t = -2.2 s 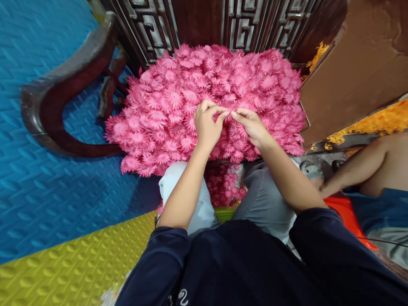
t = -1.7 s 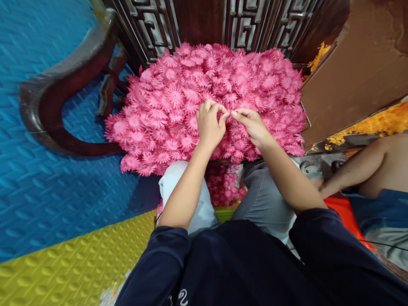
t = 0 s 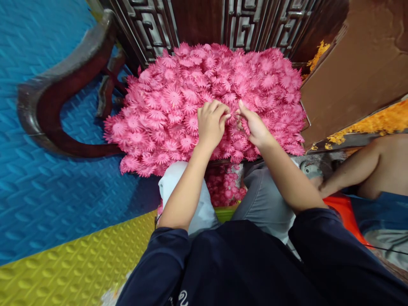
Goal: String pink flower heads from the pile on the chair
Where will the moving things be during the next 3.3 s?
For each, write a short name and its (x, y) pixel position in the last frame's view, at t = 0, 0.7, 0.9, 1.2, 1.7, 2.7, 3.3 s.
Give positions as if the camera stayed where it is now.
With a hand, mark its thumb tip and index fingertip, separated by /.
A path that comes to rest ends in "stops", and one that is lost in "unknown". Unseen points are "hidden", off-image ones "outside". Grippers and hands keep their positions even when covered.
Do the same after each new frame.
pink flower head: (235, 111) (239, 116) (239, 116) (241, 111) (243, 109) (238, 111) (238, 113)
left hand: (233, 114)/(229, 115) (237, 120)/(234, 121) (241, 119)/(234, 119) (241, 116)/(234, 116) (237, 114)/(233, 113) (236, 114)/(234, 113) (234, 116)/(233, 118)
right hand: (239, 100)/(234, 114) (240, 109)/(242, 116) (242, 106)/(243, 113) (244, 96)/(243, 109) (249, 93)/(243, 106) (238, 105)/(237, 110) (237, 106)/(236, 110)

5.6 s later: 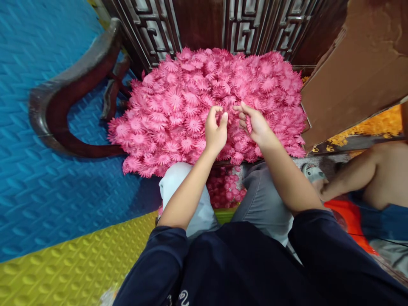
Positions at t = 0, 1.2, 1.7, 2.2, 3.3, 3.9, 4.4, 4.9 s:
pink flower head: (231, 108) (226, 120) (243, 108) hidden hidden hidden hidden hidden
pink flower head: hidden hidden hidden (223, 118) (217, 115) (225, 117) (227, 114) (231, 114)
left hand: (228, 111)/(226, 111) (223, 109)/(223, 112) (213, 101)/(213, 108) (224, 113)/(218, 112) (214, 110)/(213, 115) (222, 109)/(219, 113) (227, 112)/(220, 106) (232, 114)/(231, 117)
right hand: (239, 100)/(239, 111) (222, 114)/(228, 124) (248, 97)/(251, 109) (247, 106)/(249, 109) (254, 106)/(259, 99) (226, 115)/(231, 122) (227, 114)/(230, 121) (230, 109)/(235, 121)

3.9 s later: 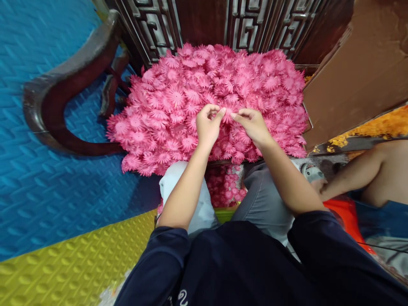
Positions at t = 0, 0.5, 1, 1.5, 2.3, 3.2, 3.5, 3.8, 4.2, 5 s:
left hand: (225, 108)/(221, 112) (230, 110)/(224, 104) (235, 113)/(234, 116) (234, 114)/(231, 117) (231, 116)/(231, 117) (233, 110)/(229, 117) (239, 117)/(232, 117) (231, 111)/(231, 116) (233, 113)/(232, 115) (224, 107)/(223, 115)
right hand: (230, 114)/(234, 121) (230, 112)/(233, 120) (234, 108)/(237, 120) (233, 109)/(232, 119) (233, 113)/(232, 114) (233, 113)/(232, 113) (235, 111)/(234, 111) (235, 111)/(235, 111) (236, 109)/(236, 109) (227, 112)/(227, 120)

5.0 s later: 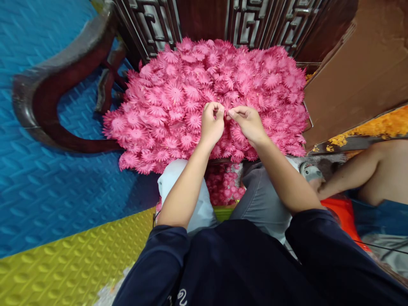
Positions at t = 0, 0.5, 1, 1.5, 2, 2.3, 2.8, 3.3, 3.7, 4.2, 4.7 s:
pink flower head: (226, 113) (226, 113) (221, 112) (218, 113) (228, 112) (230, 112) (236, 111) (236, 111) (232, 112) (226, 112) (232, 114)
left hand: (224, 104)/(223, 112) (227, 102)/(224, 109) (213, 98)/(211, 106) (204, 96)/(205, 104) (229, 106)/(225, 111) (229, 106)/(227, 111) (238, 109)/(234, 108) (236, 111)/(235, 110) (230, 114)/(231, 114) (220, 105)/(222, 114) (229, 112)/(227, 114)
right hand: (227, 109)/(227, 118) (225, 110)/(227, 117) (222, 112)/(226, 119) (222, 115)/(224, 121) (228, 111)/(232, 120) (233, 114)/(234, 119) (237, 112)/(237, 116) (237, 111)/(238, 115) (233, 111)/(235, 117) (229, 107)/(230, 116) (231, 115)/(232, 119)

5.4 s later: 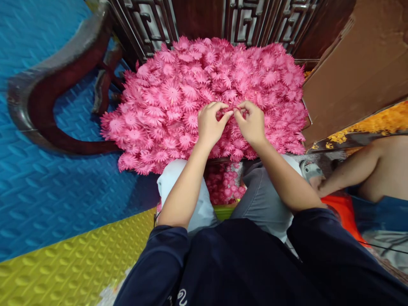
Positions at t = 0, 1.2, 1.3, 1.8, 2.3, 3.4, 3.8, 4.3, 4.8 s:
pink flower head: (233, 110) (236, 111) (238, 112) (229, 111) (244, 111) (233, 112) stops
left hand: (231, 111)/(229, 111) (200, 93)/(196, 93) (203, 96)/(194, 91) (225, 105)/(221, 111) (244, 116)/(240, 117) (234, 113)/(223, 118) (237, 109)/(229, 112) (232, 109)/(230, 110) (231, 107)/(227, 111)
right hand: (235, 109)/(235, 113) (239, 108)/(241, 116) (242, 106)/(242, 114) (233, 109)/(233, 114) (248, 105)/(242, 105) (233, 108)/(232, 115) (231, 111)/(231, 110) (231, 109)/(232, 109) (232, 109)/(230, 111)

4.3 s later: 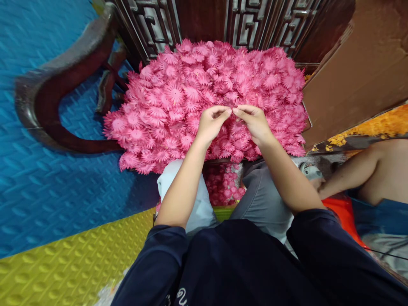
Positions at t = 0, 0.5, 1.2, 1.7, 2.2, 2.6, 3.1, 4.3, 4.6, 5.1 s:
left hand: (233, 110)/(232, 111) (233, 108)/(228, 112) (226, 106)/(224, 112) (216, 101)/(210, 96) (229, 110)/(226, 113) (233, 111)/(228, 114) (225, 110)/(226, 111) (229, 108)/(228, 113) (208, 101)/(209, 105) (227, 106)/(224, 113)
right hand: (232, 110)/(233, 110) (234, 110)/(231, 113) (233, 106)/(233, 113) (238, 104)/(237, 110) (231, 111)/(231, 112) (232, 112)/(231, 113) (235, 108)/(236, 111) (234, 108)/(234, 109) (239, 105)/(240, 108) (234, 108)/(234, 109)

